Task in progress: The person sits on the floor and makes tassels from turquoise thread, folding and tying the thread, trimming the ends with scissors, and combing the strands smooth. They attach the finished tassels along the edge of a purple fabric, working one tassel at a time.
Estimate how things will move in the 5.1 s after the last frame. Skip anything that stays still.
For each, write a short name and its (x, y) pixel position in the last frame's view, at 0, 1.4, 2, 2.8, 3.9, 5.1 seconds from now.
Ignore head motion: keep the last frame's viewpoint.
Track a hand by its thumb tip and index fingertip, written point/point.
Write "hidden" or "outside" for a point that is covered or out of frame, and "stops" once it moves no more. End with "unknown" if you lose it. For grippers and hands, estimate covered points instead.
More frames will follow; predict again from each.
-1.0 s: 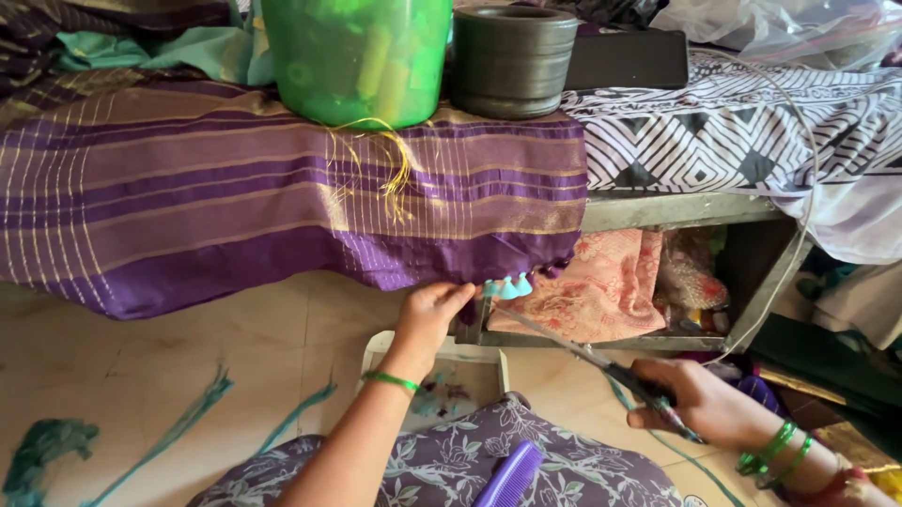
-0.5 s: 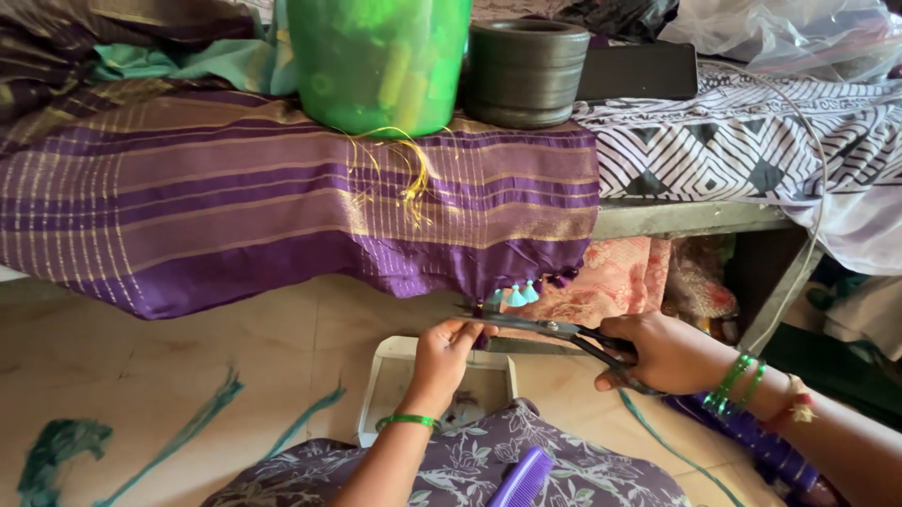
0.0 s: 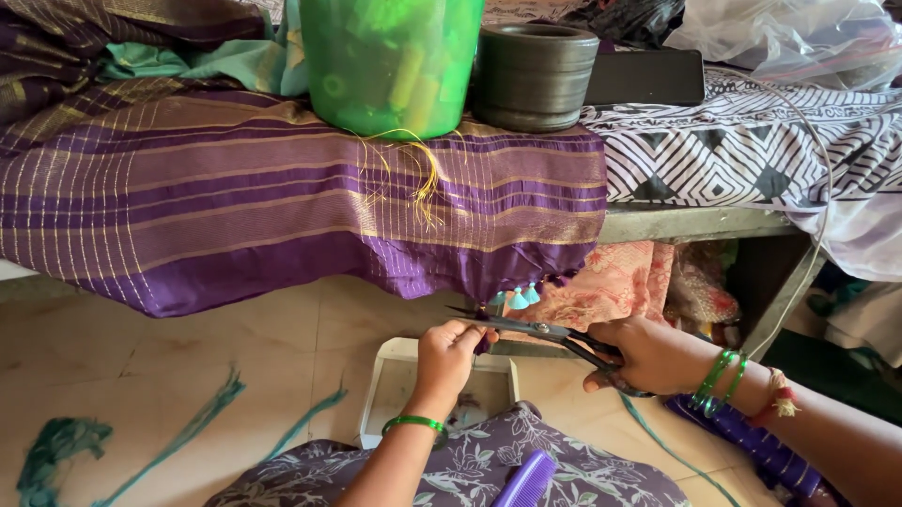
purple fabric with gold stripes: (307, 197) (326, 217) (326, 213) (316, 209) (310, 206) (320, 210)
purple thread bunch: (483, 342) hidden (484, 358) hidden (472, 352) (510, 305)
thin metal needle: hidden hidden hidden hidden (518, 316) (541, 287)
left hand: (482, 325)/(493, 333) (502, 307)/(502, 303) (481, 308)/(486, 316) (476, 324)/(477, 330) (477, 315)/(473, 347) (491, 318)/(498, 332)
right hand: (585, 391)/(609, 356) (506, 370)/(504, 348) (500, 335)/(496, 333) (500, 337)/(494, 331) (528, 328)/(532, 316) (556, 282)/(555, 282)

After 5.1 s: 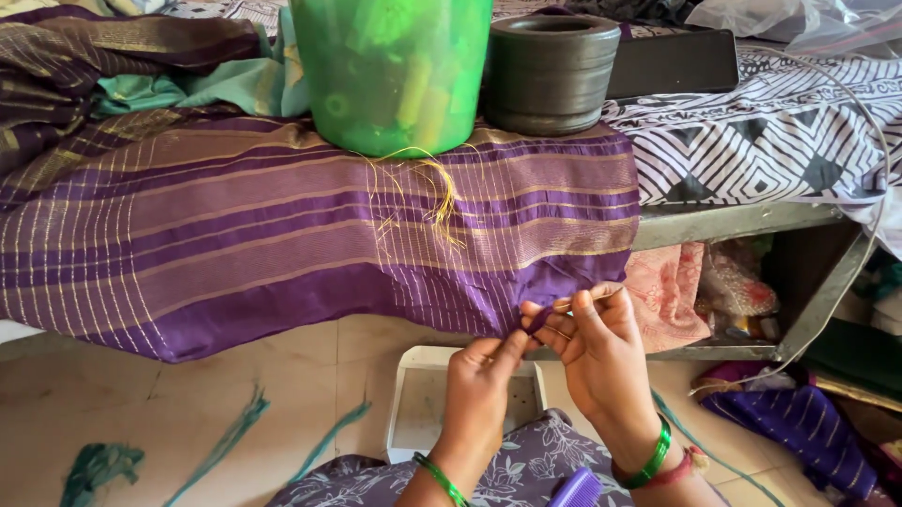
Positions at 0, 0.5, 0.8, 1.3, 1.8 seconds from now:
purple thread bunch: (537, 321) (501, 349) (505, 349) (511, 359) (501, 347)
thin metal needle: (571, 301) (497, 398) (498, 400) hidden hidden
purple plastic comb: (575, 491) (575, 491) (575, 491) (575, 491) outside
left hand: (516, 336)/(525, 350) (501, 355)/(516, 353) (506, 358)/(518, 355) (511, 334)/(514, 342) (502, 327)/(510, 339)
right hand: (587, 295)/(586, 295) (505, 454)/(517, 399) (536, 324)/(517, 350) (529, 364)/(510, 364) outside/(546, 504)

